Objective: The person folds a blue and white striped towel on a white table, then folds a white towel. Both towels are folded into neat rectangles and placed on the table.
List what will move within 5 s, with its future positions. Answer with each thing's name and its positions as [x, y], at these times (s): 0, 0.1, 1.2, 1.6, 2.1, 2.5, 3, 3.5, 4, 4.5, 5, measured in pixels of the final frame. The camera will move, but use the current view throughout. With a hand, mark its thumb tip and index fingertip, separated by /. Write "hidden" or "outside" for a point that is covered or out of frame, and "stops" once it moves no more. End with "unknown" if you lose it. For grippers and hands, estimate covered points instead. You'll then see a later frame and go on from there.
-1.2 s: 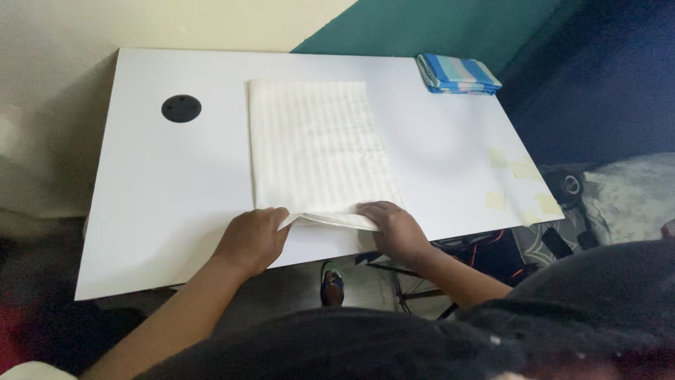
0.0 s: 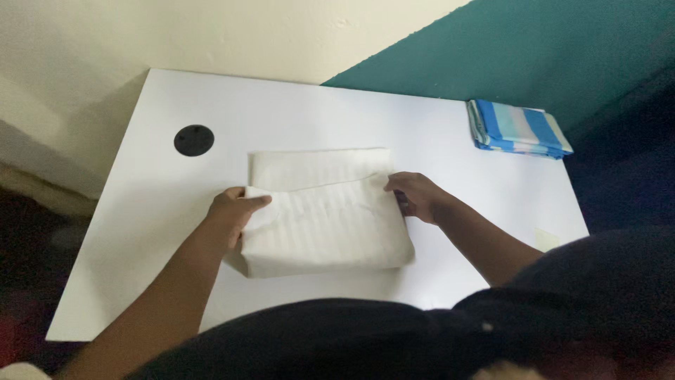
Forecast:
white striped towel: [325, 216] [319, 211] [318, 206] [321, 202] [322, 189] [318, 181] [308, 197] [312, 205] [318, 202] [319, 202] [333, 204]
left hand: [265, 196]/[258, 192] [253, 194]/[252, 192] [247, 152]/[251, 153] [260, 159]/[254, 144] [256, 180]/[253, 191] [245, 186]/[243, 190] [235, 202]/[229, 203] [255, 169]/[244, 151] [312, 192]/[312, 156] [312, 198]/[295, 163] [319, 203]/[304, 162]
right hand: [387, 180]/[380, 180] [384, 183]/[380, 178] [377, 156]/[384, 156] [390, 184]/[401, 198] [392, 187]/[402, 196] [388, 199]/[394, 195] [382, 207]/[386, 206] [364, 184]/[369, 155] [322, 196]/[327, 158] [365, 207]/[380, 176] [377, 182]/[382, 155]

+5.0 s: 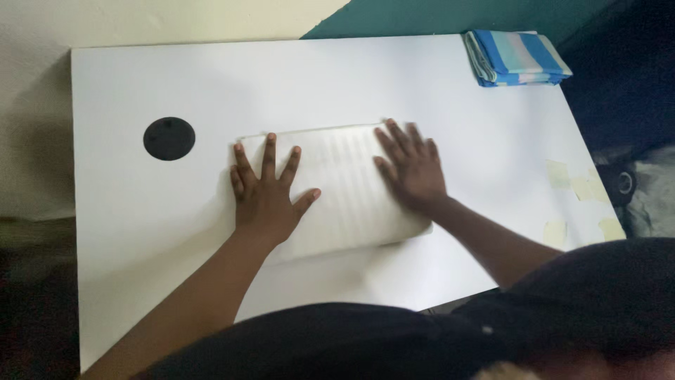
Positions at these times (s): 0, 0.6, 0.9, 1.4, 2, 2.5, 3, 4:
white striped towel: [333, 190] [305, 190] [307, 188] [313, 190] [290, 206] [278, 207] [282, 215] [284, 217]
left hand: [319, 192]/[296, 147] [352, 232]/[339, 191] [330, 252]/[316, 213] [288, 257]/[252, 221] [289, 235]/[294, 222] [266, 181]/[260, 171] [270, 157]/[274, 158] [261, 141]/[263, 145]
right hand: [378, 160]/[381, 129] [383, 211]/[400, 207] [381, 207]/[391, 202] [383, 209]/[394, 203] [334, 204]/[339, 184] [223, 261]/[249, 209] [251, 279]/[244, 248] [275, 213]/[294, 163]

